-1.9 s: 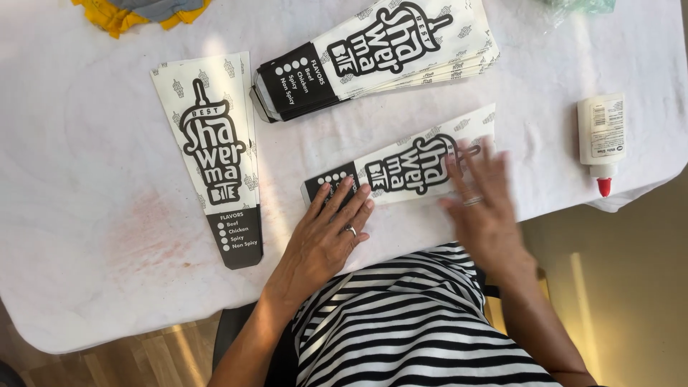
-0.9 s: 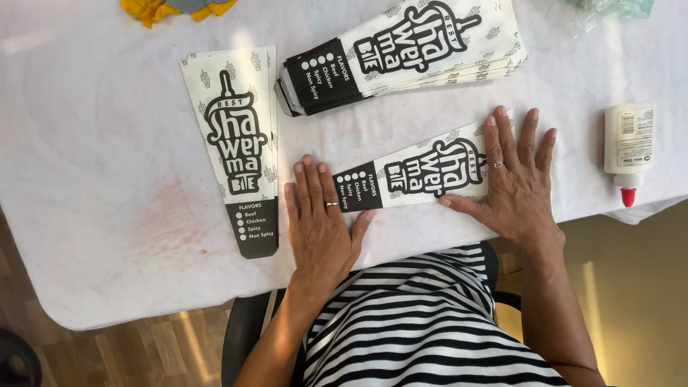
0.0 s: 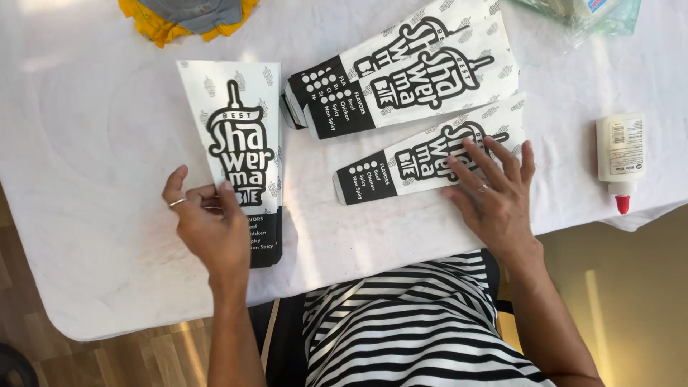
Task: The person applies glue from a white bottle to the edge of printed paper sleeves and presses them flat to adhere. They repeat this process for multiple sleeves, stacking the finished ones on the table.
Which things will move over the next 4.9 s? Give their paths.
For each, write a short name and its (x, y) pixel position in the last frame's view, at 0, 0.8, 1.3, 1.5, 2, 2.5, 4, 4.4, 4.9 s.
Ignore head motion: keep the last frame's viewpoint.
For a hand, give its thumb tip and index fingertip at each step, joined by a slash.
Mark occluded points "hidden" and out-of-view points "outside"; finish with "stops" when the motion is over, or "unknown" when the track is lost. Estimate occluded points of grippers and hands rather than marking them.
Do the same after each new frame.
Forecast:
white glue bottle with red tip: (620, 156) (627, 185) (541, 180) (631, 179) (584, 172) (426, 189) (612, 160) stops
left hand: (224, 185)/(182, 170) (397, 185)/(397, 180) (391, 168)/(383, 174) (391, 169)/(383, 171) (392, 165)/(382, 169) (391, 155)/(387, 164) (392, 223)/(406, 193) (397, 209)/(383, 207) (425, 202)/(421, 160)
right hand: (441, 186)/(445, 162) (606, 197)/(627, 187) (523, 192)/(552, 182) (608, 187)/(661, 187) (563, 184)/(609, 181) (411, 208)/(436, 183) (413, 238)/(416, 184) (481, 183)/(488, 153) (526, 114)/(560, 78)

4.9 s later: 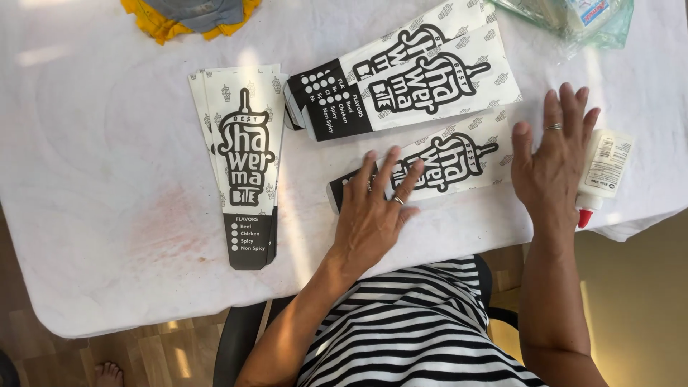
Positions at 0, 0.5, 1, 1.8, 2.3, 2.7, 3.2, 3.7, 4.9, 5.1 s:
white glue bottle with red tip: (604, 170) (604, 170) (597, 172) (497, 190) (608, 182) (541, 179) (409, 194) (633, 170) (614, 174) (614, 174)
printed shawarma paper sleeve: (428, 168) (389, 220) (242, 163) (242, 163) (242, 163) (242, 163) (242, 163) (242, 163) hidden hidden
printed shawarma paper sleeve: (417, 89) (433, 126) (434, 164) (433, 164) (430, 163) (428, 166) (434, 164) (435, 164) (245, 169) (241, 166)
printed shawarma paper sleeve: (396, 56) (396, 56) (396, 56) (396, 56) (396, 56) (396, 56) (396, 56) (396, 56) (423, 122) (435, 157)
left hand: (420, 207)/(417, 165) (336, 249)/(331, 234) (350, 186)/(349, 168) (387, 171)/(381, 177) (386, 171)/(378, 176) (387, 167)/(379, 171) (389, 159)/(386, 165) (397, 227)/(402, 201) (231, 214)/(214, 211) (230, 217)/(224, 198)
right hand: (520, 123)/(553, 89) (437, 157)/(441, 127) (574, 180)/(595, 173) (477, 205)/(508, 188) (595, 187)/(634, 200) (531, 191)/(560, 180) (400, 210)/(424, 186) (615, 157)/(655, 138) (447, 134)/(440, 129) (458, 187)/(465, 165)

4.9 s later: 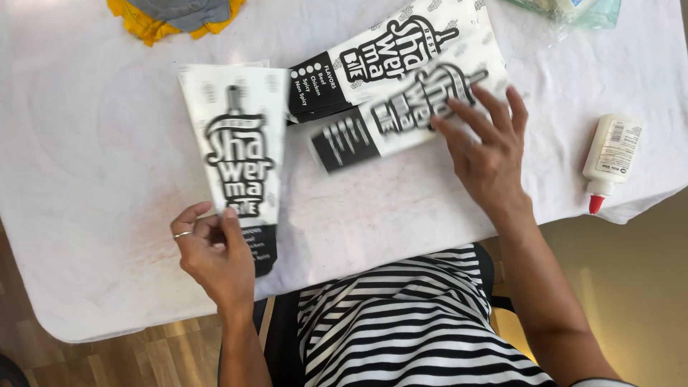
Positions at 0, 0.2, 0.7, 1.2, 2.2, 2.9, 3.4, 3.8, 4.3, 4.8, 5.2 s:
white glue bottle with red tip: (611, 156) (611, 156) (634, 159) (492, 179) (515, 169) (585, 150) (614, 157) stops
printed shawarma paper sleeve: (414, 111) (428, 146) (431, 153) (428, 154) (423, 156) (427, 156) (431, 153) (430, 153) (432, 151) (428, 152) (425, 153)
left hand: (225, 212)/(208, 209) (225, 215)/(217, 196) (391, 197)/(387, 179) (378, 168)/(376, 171) (376, 159)/(371, 167) (390, 202)/(390, 187) (389, 192)/(390, 192) (389, 193)/(389, 191) (392, 203)/(403, 187) (399, 209)/(405, 191) (388, 181)/(381, 155)
right hand: (440, 122)/(432, 117) (453, 176)/(460, 153) (616, 170)/(636, 169) (477, 196)/(503, 175) (502, 184)/(526, 174) (607, 147)/(601, 150) (493, 166)/(488, 168) (495, 163)/(491, 166) (444, 189)/(441, 160) (480, 171)/(490, 140) (444, 153)/(466, 98)

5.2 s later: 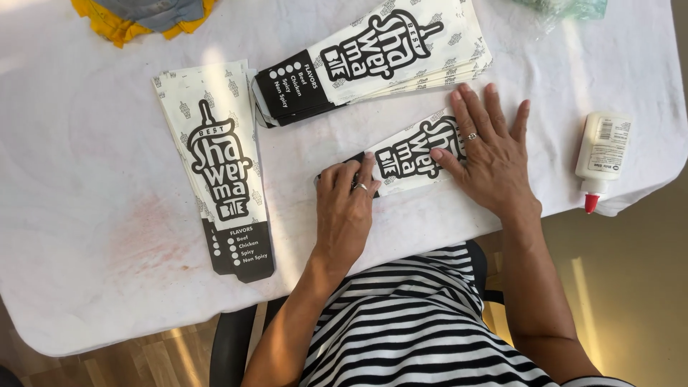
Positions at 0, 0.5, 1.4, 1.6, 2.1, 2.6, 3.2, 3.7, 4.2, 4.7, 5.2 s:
white glue bottle with red tip: (602, 154) (602, 154) (602, 154) (602, 153) (573, 171) (555, 151) (566, 143) (386, 186) (587, 145) stops
printed shawarma paper sleeve: (414, 153) (416, 155) (227, 170) stops
printed shawarma paper sleeve: (368, 55) (368, 55) (368, 55) (419, 149) (412, 150) (412, 150) (410, 149) (420, 150) (417, 147) (414, 149) (411, 166)
left hand: (378, 181)/(369, 156) (365, 195)/(369, 161) (208, 198)/(189, 175) (355, 185)/(350, 165) (364, 180)/(370, 182) (365, 167)/(362, 174) (366, 164)/(359, 168) (362, 153)/(362, 160) (383, 191)/(382, 188) (370, 194)/(401, 183) (409, 270)/(396, 198)
right hand: (434, 152)/(455, 95) (420, 185)/(480, 87) (498, 165)/(499, 143) (598, 151)/(671, 134) (566, 188)/(600, 169) (546, 161)/(579, 158) (553, 153)/(592, 155) (396, 198)/(413, 174) (611, 130)/(651, 111) (474, 155)/(471, 156) (501, 162)/(539, 125)

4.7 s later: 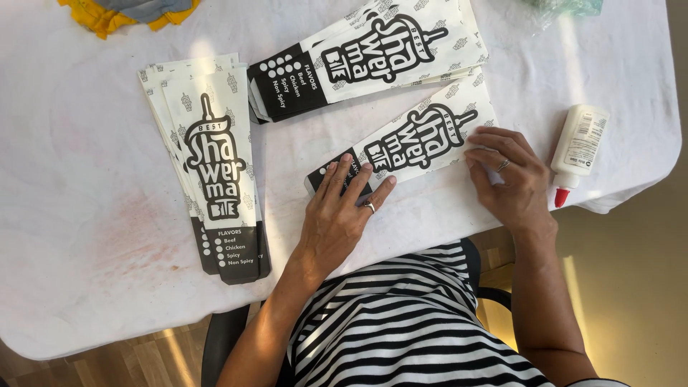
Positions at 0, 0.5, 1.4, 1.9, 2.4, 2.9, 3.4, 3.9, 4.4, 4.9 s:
white glue bottle with red tip: (577, 147) (577, 147) (574, 145) (604, 158) (484, 165) (586, 141) (423, 172) (557, 136) (581, 142) (581, 142)
printed shawarma paper sleeve: (406, 145) (403, 163) (197, 161) stops
printed shawarma paper sleeve: (368, 57) (368, 57) (368, 57) (403, 145) (403, 148) (405, 146) (410, 147) (407, 143) (411, 145) (410, 235)
left hand: (362, 191)/(393, 180) (400, 268)/(388, 195) (258, 186)/(263, 173) (372, 190)/(368, 170) (353, 162)/(352, 172) (355, 158)/(349, 170) (355, 145)/(351, 157) (359, 188)/(380, 175) (390, 217)/(389, 177) (371, 255)/(371, 256)
right hand: (467, 152)/(463, 153) (494, 159)/(532, 122) (566, 141)/(598, 116) (588, 170)/(613, 143) (471, 176)/(499, 160) (568, 150)/(625, 141) (409, 182)/(437, 158) (562, 132)/(566, 134) (402, 222)/(410, 161) (436, 94)/(448, 50)

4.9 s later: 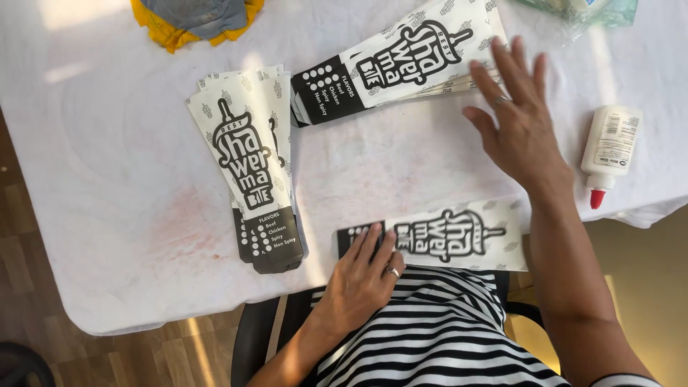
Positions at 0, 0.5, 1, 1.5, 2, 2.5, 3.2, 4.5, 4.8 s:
white glue bottle with red tip: (609, 148) (609, 148) (611, 151) (576, 162) (511, 170) (629, 156) (518, 158) (623, 155) (623, 155)
printed shawarma paper sleeve: (435, 238) (241, 159) stops
printed shawarma paper sleeve: (401, 61) (437, 149) (436, 149) (439, 150) (437, 149) (436, 151) (438, 150) (434, 151) (434, 183)
left hand: (397, 257)/(397, 256) (243, 209)/(226, 200) (398, 190)/(392, 171) (386, 164)/(381, 169) (383, 162)/(379, 163) (382, 161)/(379, 164) (380, 156)/(378, 164) (401, 213)/(409, 180) (423, 262)/(403, 207)
right hand: (462, 104)/(475, 63) (463, 172)/(458, 157) (601, 151)/(616, 151) (585, 169)/(606, 135) (503, 182)/(532, 170) (618, 161)/(652, 180) (511, 170)/(535, 166) (478, 196)/(501, 146) (513, 135)/(534, 96)

